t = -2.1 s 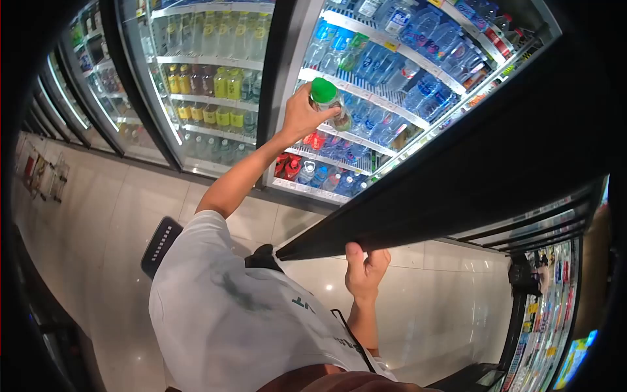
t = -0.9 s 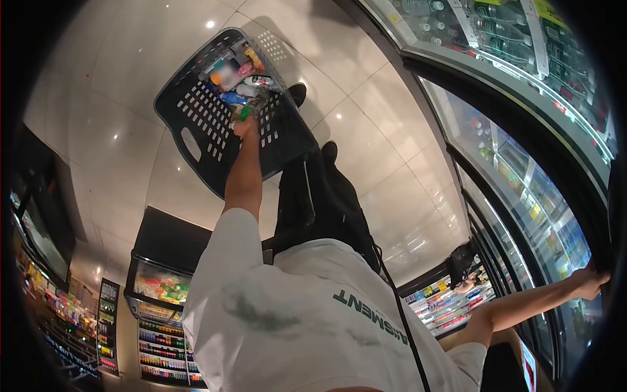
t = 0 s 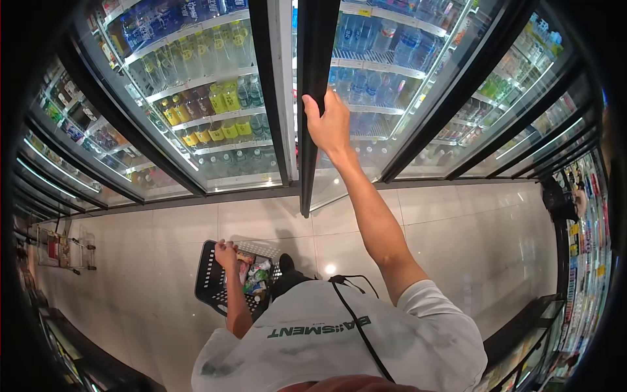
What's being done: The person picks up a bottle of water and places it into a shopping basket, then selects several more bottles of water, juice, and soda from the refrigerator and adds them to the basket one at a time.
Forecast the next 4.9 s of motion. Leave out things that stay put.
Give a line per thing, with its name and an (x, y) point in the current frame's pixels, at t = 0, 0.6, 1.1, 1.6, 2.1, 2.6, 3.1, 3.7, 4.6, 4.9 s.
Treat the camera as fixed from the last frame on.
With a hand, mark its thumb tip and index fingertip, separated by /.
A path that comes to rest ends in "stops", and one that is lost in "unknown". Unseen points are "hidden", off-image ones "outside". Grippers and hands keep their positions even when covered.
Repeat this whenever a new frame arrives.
water bottle with light blue top: (299, 31) (299, 31) (299, 31) (340, 52) (337, 48) (359, 48) (215, 277) (245, 285) (232, 261) (232, 261)
glass door of water fridge: (377, 98) (480, 119) (490, 130) (457, 99) (467, 116) (459, 101) (369, 117) (360, 121) (356, 88) (357, 69)
left hand: (229, 242)/(225, 239) (328, 67)/(309, 56) (328, 35)/(308, 29) (348, 67)/(346, 46) (338, 47)/(337, 41) (346, 55)/(345, 43) (219, 271)/(222, 275) (243, 281)/(247, 281) (244, 286)/(244, 288) (262, 308)/(259, 308)
right hand: (308, 99)/(317, 94) (429, 211)/(428, 203) (427, 218)/(438, 199) (380, 179)/(384, 172) (397, 192)/(408, 185) (383, 181)/(388, 171) (302, 109)/(311, 100) (288, 46)/(304, 44) (271, 52)/(287, 51) (266, 120)/(272, 115)

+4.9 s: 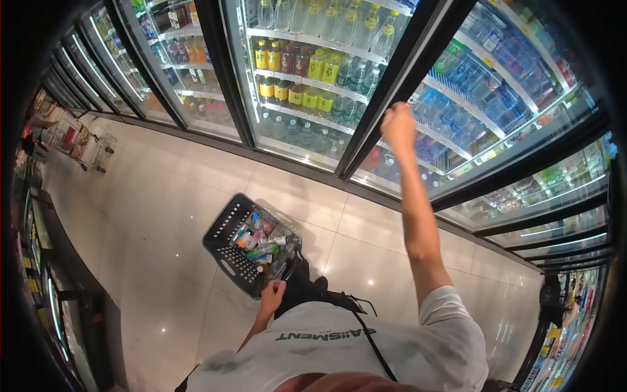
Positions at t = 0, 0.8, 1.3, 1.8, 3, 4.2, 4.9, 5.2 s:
dark plastic shopping basket: (252, 245) (239, 235) (203, 227) (181, 233) (176, 249) stops
blue drink bottle with dark blue cap: hidden hidden hidden hidden outside outside (127, 195) (161, 233)
glass door of water fridge: (470, 108) (458, 143) stops
glass door of lemon drink fridge: (313, 69) (313, 69) (313, 69) (313, 69) (320, 50) (290, 32) (307, 78) (324, 83)
left hand: (283, 284)/(277, 282) (236, 291)/(234, 285) (185, 281)/(184, 274) (184, 238)/(181, 234) (179, 87)/(179, 80) outside (127, 186)/(119, 189) (166, 235)/(160, 240)
right hand: (390, 110)/(395, 109) (258, 282)/(258, 277) (198, 267)/(197, 265) (202, 198)/(195, 182) (199, 15)/(205, 12) (162, 54)/(170, 49) (186, 20)/(194, 13) (212, 8)/(226, 4)

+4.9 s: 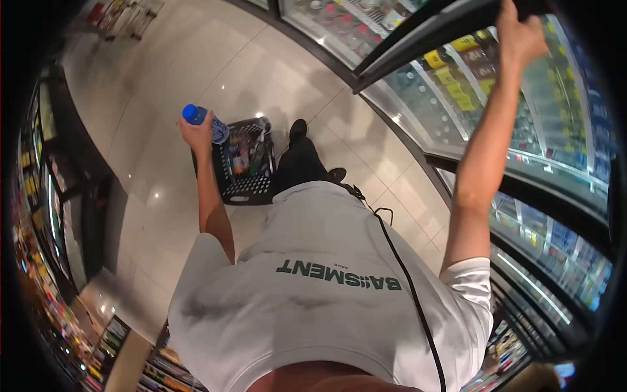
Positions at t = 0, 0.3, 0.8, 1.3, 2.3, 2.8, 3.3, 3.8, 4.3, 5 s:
blue drink bottle with dark blue cap: (207, 123) (225, 149) (228, 149) (245, 167) stops
yellow-capped clear bottle: (510, 7) (510, 7) (510, 7) (510, 7) (522, 22) (512, 43) (212, 101) (234, 156) (240, 148) hidden
glass door of lemon drink fridge: (490, 103) (478, 96) (511, 104) (514, 119) (516, 64) (509, 93) (488, 101) (466, 110) (488, 120) (507, 99)
left hand: (210, 111)/(192, 112) (234, 155)/(222, 157) (239, 145)/(237, 144) (239, 106)/(233, 99) (543, 40)/(538, 21) (530, 50)/(530, 35) (216, 95)/(204, 95) (233, 148)/(227, 153) (246, 136)/(248, 140) (268, 154)/(263, 153)
right hand: outside/(526, 5) outside/(524, 5) outside (515, 36)/(527, 53) (512, 124)/(531, 135) (526, 94)/(536, 108) (516, 9)/(525, 19) outside (522, 2)/(531, 17) outside/(523, 9)

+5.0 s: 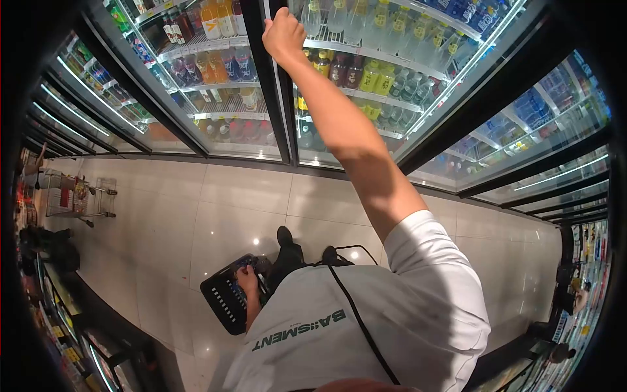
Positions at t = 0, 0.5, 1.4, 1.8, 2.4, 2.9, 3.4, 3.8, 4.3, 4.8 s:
dark plastic shopping basket: (235, 292) (235, 292) (245, 292) (258, 271) (318, 259) (332, 256) (314, 262) (318, 256) (309, 253) (280, 247)
glass door of lemon drink fridge: (377, 78) (381, 67) (315, 59) stops
glass door of juice fridge: (211, 73) (211, 73) (211, 73) (211, 73) (211, 73) (211, 73) (211, 73) (211, 73) (211, 73) (196, 61)
left hand: (247, 265)/(245, 266) (267, 284)/(257, 285) (274, 283)/(268, 279) (294, 303)/(293, 296) (302, 325)/(305, 322) (225, 325)/(223, 321) (87, 369)/(85, 375) (55, 271)/(36, 262) (115, 98)/(111, 94) (115, 67)/(110, 62)
right hand: (267, 21)/(281, 18) (268, 22)/(281, 18) (275, 267)/(262, 261) (300, 299)/(293, 295) (314, 323)/(316, 320) (276, 280)/(279, 282) (263, 265)/(273, 266) (275, 263)/(284, 267) (253, 245)/(258, 249) (222, 237)/(227, 246)

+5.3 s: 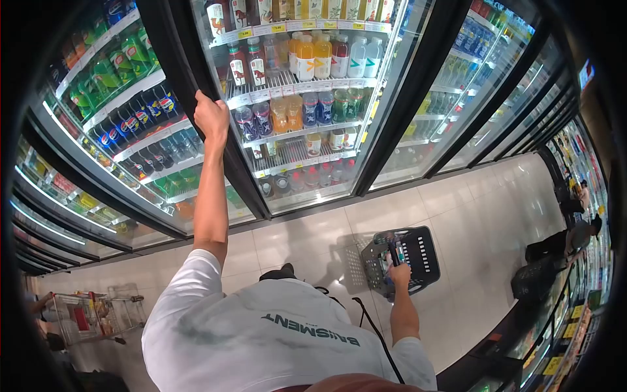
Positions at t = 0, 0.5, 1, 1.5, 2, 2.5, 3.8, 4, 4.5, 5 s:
orange juice bottle with white cap: (306, 59) (306, 59) (306, 59) (311, 50) (263, 72) (256, 211) (394, 254) hidden hidden hidden
glass door of juice fridge: (299, 98) (300, 114) (310, 116) (262, 94) (254, 99) (301, 122) (301, 122) (294, 105) (294, 101) (314, 97)
left hand: (214, 100)/(198, 92) (241, 165)/(207, 148) (236, 123)/(240, 121) (318, 58)/(309, 52) (275, 76)/(262, 63) (264, 217)/(250, 194) (237, 127)/(213, 119) (225, 103)/(208, 100) (221, 114)/(205, 104) (200, 190)/(193, 179)
right hand: (393, 263)/(397, 268) (356, 243)/(367, 235) (258, 216)/(271, 203) (251, 199)/(258, 190) (245, 192)/(252, 181) (258, 216)/(260, 182) (394, 256)/(395, 256) (417, 252)/(419, 252) (295, 171)/(297, 164) (240, 206)/(259, 175)

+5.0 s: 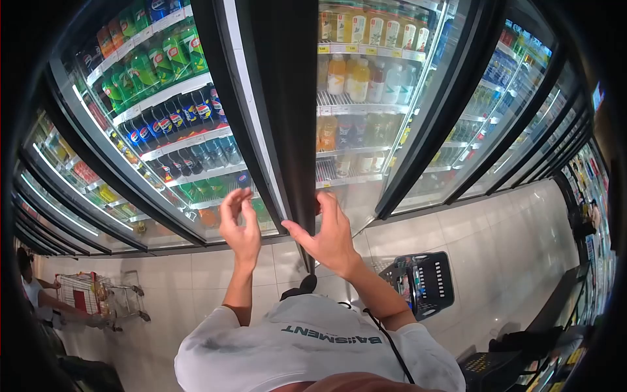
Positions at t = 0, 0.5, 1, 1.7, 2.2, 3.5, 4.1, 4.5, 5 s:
dark plastic shopping basket: (419, 285) (419, 285) (419, 285) (419, 285) (419, 285) (411, 283) (406, 288) stops
dark red drink bottle with white cap: hidden hidden hidden (285, 194) (440, 269) hidden hidden hidden hidden
glass door of juice fridge: (358, 122) (367, 121) (341, 105) (325, 124) stops
glass door of soda fridge: (167, 122) (167, 122) (167, 122) (167, 122) (167, 122) (167, 122) (193, 154) (172, 178) (95, 229)
left hand: (247, 202)/(240, 190) (311, 28)/(297, 22) (323, 23)/(296, 11) (288, 220)/(282, 185) (369, 235)/(368, 212) (197, 199)/(189, 194) (106, 167)/(104, 165) (97, 197)/(96, 195) (84, 271)/(92, 253)
right hand: (292, 222)/(315, 194) (318, 242)/(342, 230) (296, 224)/(320, 205) (296, 215)/(300, 174) (444, 264)/(444, 269) (387, 290)/(388, 289) (370, 310)/(375, 309) (320, 333)/(324, 330) (125, 311)/(120, 294)

